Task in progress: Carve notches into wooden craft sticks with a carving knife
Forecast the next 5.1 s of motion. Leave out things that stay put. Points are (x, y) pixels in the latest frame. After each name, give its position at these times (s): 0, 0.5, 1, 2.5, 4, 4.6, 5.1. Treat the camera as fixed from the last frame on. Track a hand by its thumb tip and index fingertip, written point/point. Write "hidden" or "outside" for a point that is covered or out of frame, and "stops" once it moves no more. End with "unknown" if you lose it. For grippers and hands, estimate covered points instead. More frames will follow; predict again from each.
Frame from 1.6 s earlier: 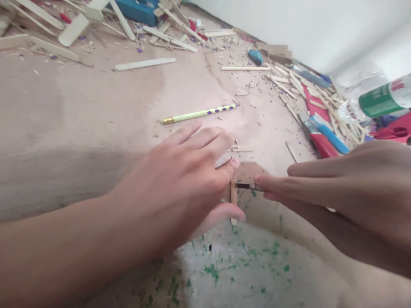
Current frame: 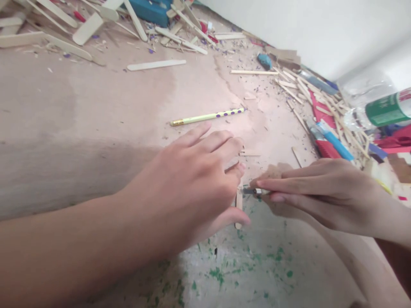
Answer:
wooden-handled carving knife: (263, 192) (267, 191) (267, 190) (278, 203) (261, 201) (263, 201) (279, 199)
notched wooden craft stick: (240, 197) (239, 197) (239, 197) (251, 199) (240, 201) stops
left hand: (248, 212)/(233, 173) (246, 215)/(233, 173) (246, 216)/(236, 172) (240, 203)/(257, 193) (240, 217)/(246, 183) (241, 219)/(245, 182) (240, 218)/(244, 182)
right hand: (272, 198)/(254, 191) (279, 193)/(259, 186) (276, 197)/(256, 190) (290, 213)/(269, 202) (278, 215)/(262, 199) (280, 207)/(263, 198) (285, 205)/(267, 192)

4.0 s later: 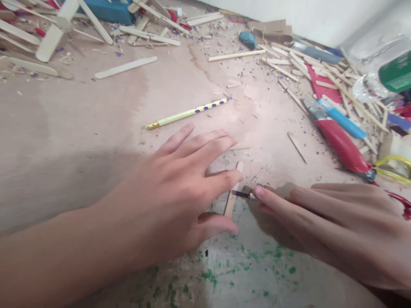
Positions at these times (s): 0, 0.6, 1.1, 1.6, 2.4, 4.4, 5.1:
wooden-handled carving knife: (253, 197) (254, 196) (271, 193) (254, 201) (260, 197) hidden (254, 194)
right hand: (273, 210)/(253, 194) (274, 202)/(255, 194) (277, 199)/(257, 186) (268, 205)/(248, 196) (266, 200)/(250, 191) unknown

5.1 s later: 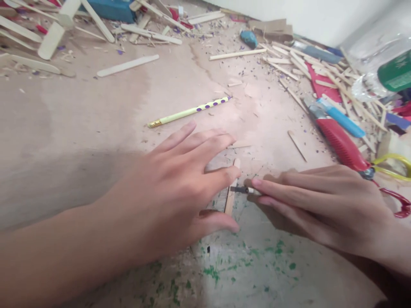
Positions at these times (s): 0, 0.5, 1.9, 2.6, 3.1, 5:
wooden-handled carving knife: (255, 192) (252, 195) (275, 190) (346, 85) (336, 114) hidden
notched wooden craft stick: (231, 194) (230, 195) (237, 207) (232, 171) stops
left hand: (231, 217)/(234, 175) (230, 220)/(232, 175) (215, 188)/(219, 204) (216, 166)/(210, 184) (214, 166)/(210, 186) (207, 162)/(198, 182)
right hand: (263, 197)/(249, 186) (262, 200)/(248, 190) (286, 194)/(266, 186) (308, 99)/(321, 86) unknown

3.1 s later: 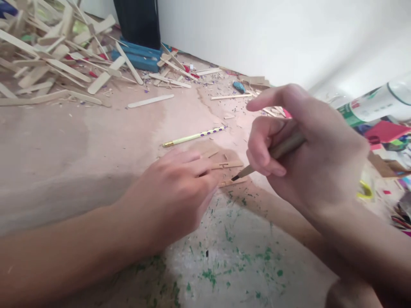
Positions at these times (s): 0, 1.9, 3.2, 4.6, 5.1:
wooden-handled carving knife: (285, 147) (304, 159) hidden hidden (214, 189)
left hand: (213, 178)/(209, 195) (207, 175)/(199, 192) (208, 184)/(200, 191) (208, 187)/(203, 190) (204, 186)/(205, 189)
right hand: (278, 88)/(259, 110) (312, 116)/(300, 187) unknown

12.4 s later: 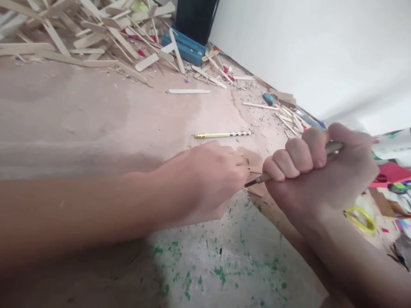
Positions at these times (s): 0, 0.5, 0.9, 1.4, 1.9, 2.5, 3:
wooden-handled carving knife: (331, 149) (347, 156) (338, 152) (347, 155) (333, 156) (327, 155) (350, 144)
left hand: (231, 184)/(228, 191) (232, 177)/(225, 198) (229, 174)/(226, 196) (234, 174)/(225, 194) stops
right hand: (342, 137)/(325, 167) (361, 124)/(333, 175) (354, 102)/(332, 175) (378, 108)/(334, 182) (318, 121)/(335, 178) (313, 118)/(331, 179) (394, 62)/(330, 169)

